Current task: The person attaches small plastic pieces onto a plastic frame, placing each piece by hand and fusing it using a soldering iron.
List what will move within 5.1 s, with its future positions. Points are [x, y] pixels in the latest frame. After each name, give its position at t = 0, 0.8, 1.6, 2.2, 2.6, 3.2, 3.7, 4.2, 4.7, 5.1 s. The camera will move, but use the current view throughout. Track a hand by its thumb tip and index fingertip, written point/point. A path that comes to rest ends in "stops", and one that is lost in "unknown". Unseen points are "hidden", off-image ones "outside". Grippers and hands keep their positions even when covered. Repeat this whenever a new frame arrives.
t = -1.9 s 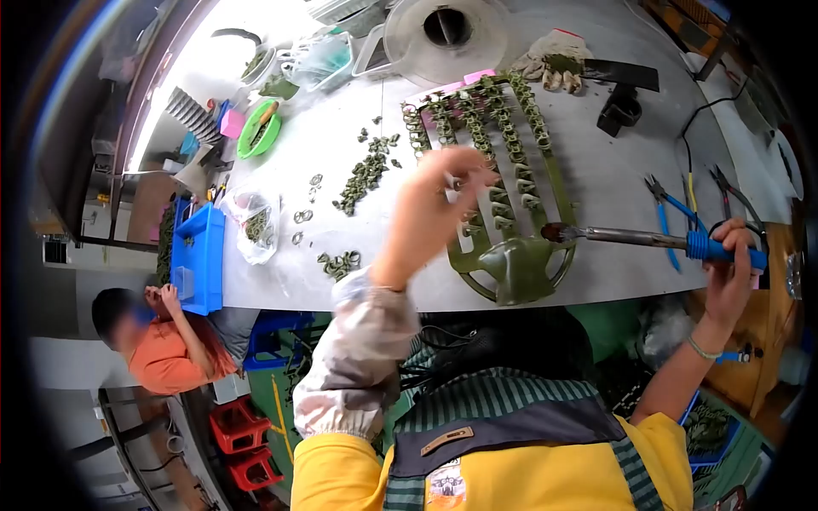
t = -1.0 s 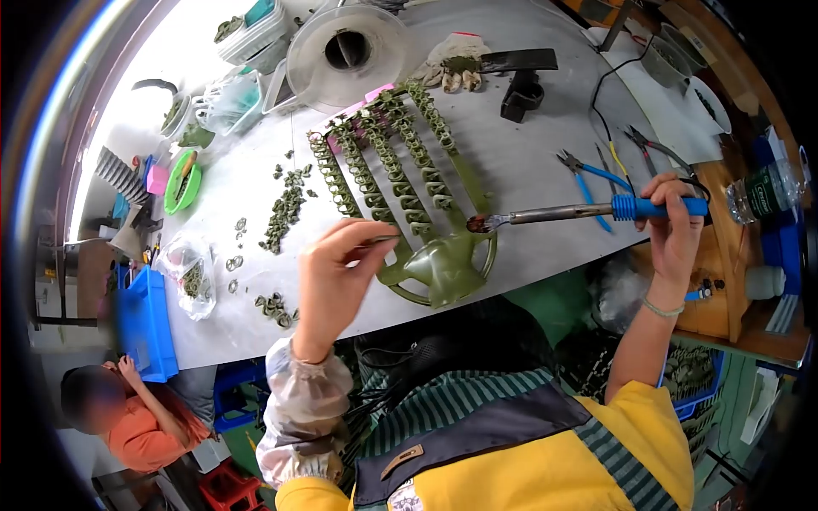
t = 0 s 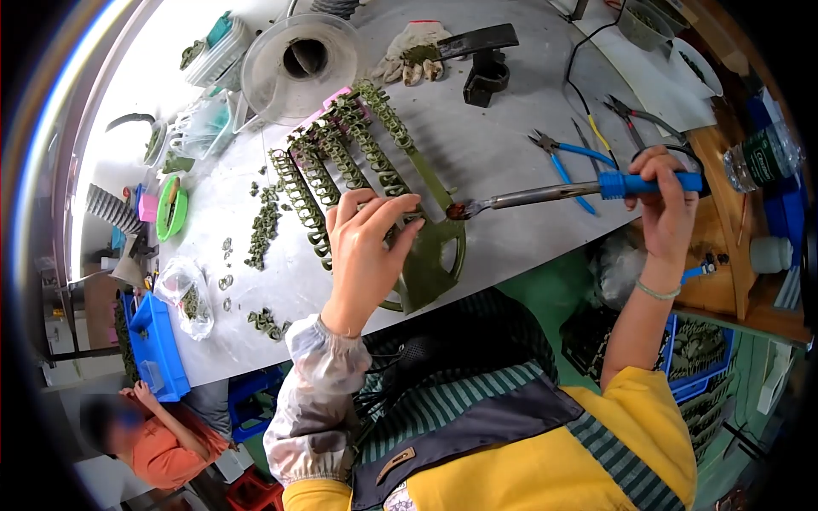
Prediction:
blue-handled soldering iron: [578, 189] [597, 174] [594, 166] [538, 145] [528, 138] [562, 170] [570, 173] [549, 154] [553, 153] [567, 174]
small green plastic ring: hidden hidden [239, 314] [399, 152] [410, 149] [395, 164] stops
small green plastic ring: hidden hidden hidden hidden hidden hidden [249, 291] [410, 169] [423, 166] [422, 166]
left hand: [414, 220]/[411, 205] [414, 281]/[399, 264] [241, 313]/[235, 309] [403, 158]/[402, 147] [413, 155]/[412, 143] [256, 304]/[246, 293] [249, 291]/[245, 292] [407, 175]/[409, 160] [421, 167]/[423, 153] [243, 259]/[238, 256]
right hand: [662, 167]/[647, 175] [698, 169]/[683, 171] [693, 158]/[677, 158] [621, 125]/[605, 129] [605, 119]/[591, 125] [660, 147]/[649, 157] [670, 156]/[657, 161] [634, 134]/[618, 139] [633, 133]/[619, 140] [663, 151]/[651, 159]

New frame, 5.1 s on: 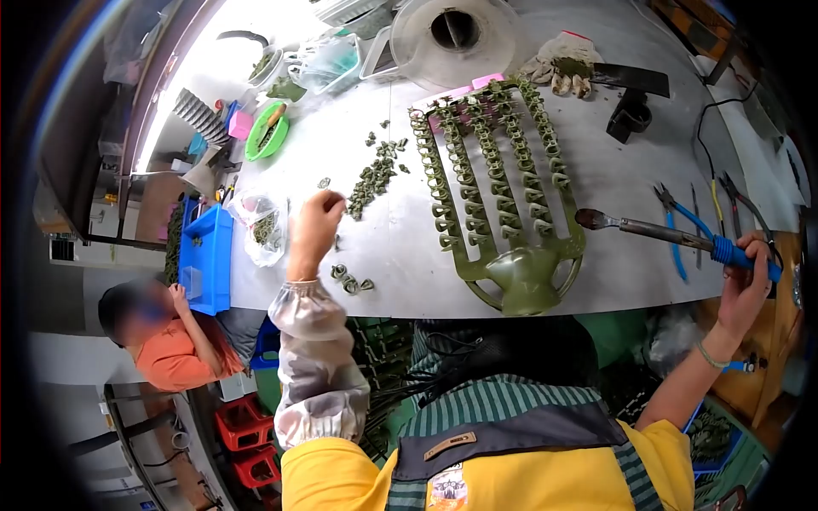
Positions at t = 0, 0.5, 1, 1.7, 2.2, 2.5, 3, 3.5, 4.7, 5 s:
blue-handled soldering iron: [681, 238] [686, 245] [690, 247] [677, 223] [690, 240] [684, 251] [689, 259] [687, 247] [715, 238] [728, 231]
small green plastic ring: hidden [326, 237] [379, 194] [580, 199] [568, 195] [568, 195] [568, 195] [568, 195] [568, 195] hidden
small green plastic ring: hidden hidden hidden hidden hidden hidden [369, 262] [568, 217] [572, 213] hidden
left hand: [346, 204]/[340, 199] [340, 239]/[334, 236] [371, 208]/[378, 195] [576, 201]/[584, 190] [552, 184]/[553, 159] [356, 269]/[361, 258] [372, 270]/[366, 263] [571, 228]/[577, 214] [481, 295]/[476, 260] [400, 300]/[416, 245]
right hand: [760, 251]/[749, 254] [765, 261]/[752, 261] [766, 261]/[755, 264] [739, 229]/[726, 229] [762, 249]/[750, 248] [762, 262]/[750, 264] [765, 275]/[754, 277] [753, 257]/[741, 257] [781, 274]/[769, 270] [792, 275]/[780, 269]

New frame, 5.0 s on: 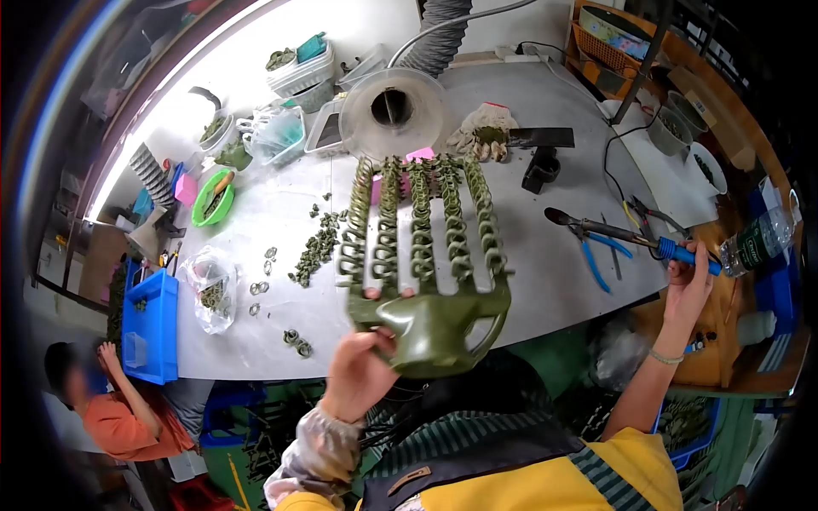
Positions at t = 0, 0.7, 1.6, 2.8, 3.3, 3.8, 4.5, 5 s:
blue-handled soldering iron: [635, 238] [646, 228] [612, 210] [452, 235] [422, 240] [425, 252] [399, 244] [387, 231]
small green plastic ring: hidden hidden hidden [324, 215] [332, 250] [332, 264] stops
small green plastic ring: hidden hidden hidden hidden hidden hidden [334, 208] [360, 184]
left hand: [372, 335]/[378, 291] [503, 327]/[481, 289] [333, 265]/[331, 257] [315, 218]/[319, 211] [326, 250]/[333, 243] [327, 278]/[319, 266] [325, 204]/[324, 197] [352, 182]/[352, 173]
right hand: [703, 246]/[691, 247] [710, 253]/[699, 247] [692, 252]/[685, 238] [530, 241]/[512, 242] [483, 251]/[469, 253] [494, 263]/[480, 262] [441, 271]/[430, 263] [415, 261]/[406, 250]

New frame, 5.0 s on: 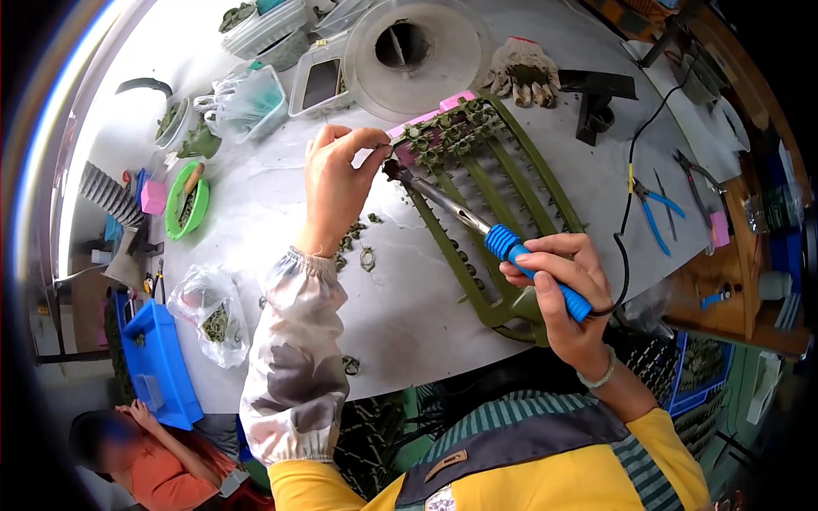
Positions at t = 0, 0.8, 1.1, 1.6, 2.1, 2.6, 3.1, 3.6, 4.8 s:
blue-handled soldering iron: [486, 231] [501, 248] [507, 263] [517, 268] [503, 247] [501, 235] [517, 259] [508, 278] [524, 263]
small green plastic ring: [367, 259] [367, 259] [364, 258] [373, 263] [389, 166] [404, 162] [398, 160] hidden hidden
small green plastic ring: [274, 274] [274, 274] [274, 274] [274, 274] [274, 274] [274, 274] [274, 274] [274, 274] [366, 204]
left hand: [387, 150]/[386, 136] [338, 155]/[333, 145] [367, 260]/[357, 244] [373, 266]/[368, 250] [383, 169]/[378, 157] [394, 159]/[390, 143] [258, 236]/[255, 231] [243, 294]/[240, 288] [365, 209]/[369, 193]
right hand: [536, 274]/[522, 260] [558, 304]/[544, 288] [570, 315]/[556, 302] [575, 315]/[563, 305] [552, 293]/[541, 281] [544, 279]/[535, 265] [571, 308]/[563, 294] [578, 324]/[563, 313] [581, 307]/[567, 296]

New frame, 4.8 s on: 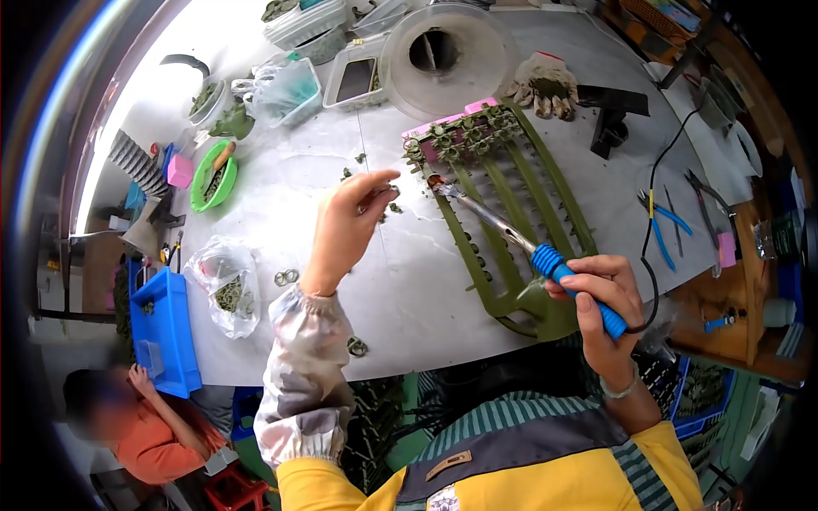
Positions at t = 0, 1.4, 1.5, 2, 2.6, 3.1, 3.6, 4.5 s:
blue-handled soldering iron: [528, 248] [522, 256] [522, 259] [533, 261] [528, 238] [537, 255] [533, 269] [540, 250]
small green plastic ring: [281, 278] [281, 278] [279, 278] [370, 210] [435, 171] hidden hidden hidden
small green plastic ring: [291, 275] [291, 275] [291, 275] hidden hidden hidden [303, 254] [440, 182]
left hand: [388, 193]/[394, 178] [279, 281]/[276, 262] [284, 282]/[282, 266] [366, 221]/[366, 210] [431, 172]/[432, 161] [343, 171]/[338, 166] [307, 254]/[305, 245] [437, 183]/[441, 176]
right hand: [578, 293]/[565, 280] [587, 299]/[572, 290] [587, 305]/[572, 295] [591, 309]/[577, 297] [574, 274]/[567, 263] [602, 297]/[589, 286] [597, 310]/[583, 303] [592, 288]/[584, 278]

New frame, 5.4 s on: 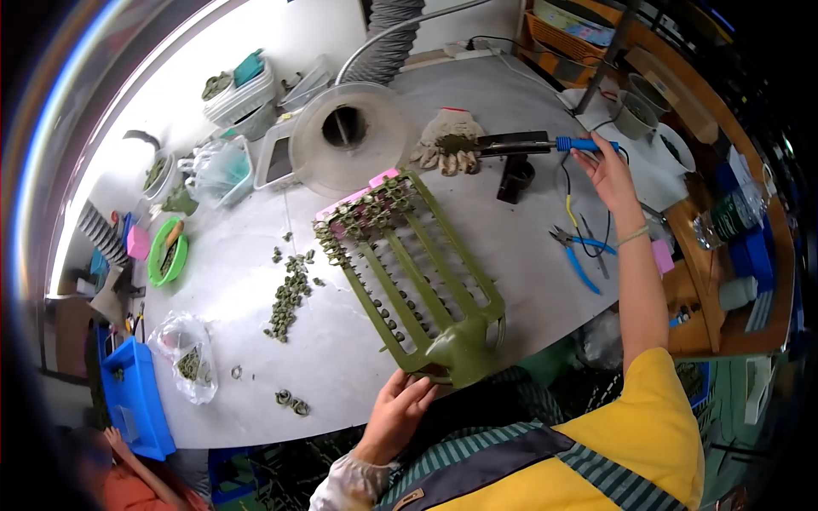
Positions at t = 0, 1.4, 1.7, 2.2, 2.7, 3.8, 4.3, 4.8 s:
green plastic frame with five bars: [412, 275] [312, 423] [302, 421] [300, 408] [307, 397] [399, 305] [404, 285] [399, 289]
left hand: [424, 381]/[425, 357] [234, 366]/[226, 353] [210, 352]/[201, 338] [201, 342]/[190, 328] [204, 328]/[191, 311] [401, 399]/[398, 373] [418, 373]/[411, 351] [306, 381]/[307, 371]
right hand: [597, 134]/[585, 137] [463, 451]/[441, 456] [431, 448]/[411, 455] [433, 429]/[427, 437] [441, 431]/[443, 440] [590, 189]/[578, 187] [605, 136]/[598, 145] [605, 132]/[593, 126]

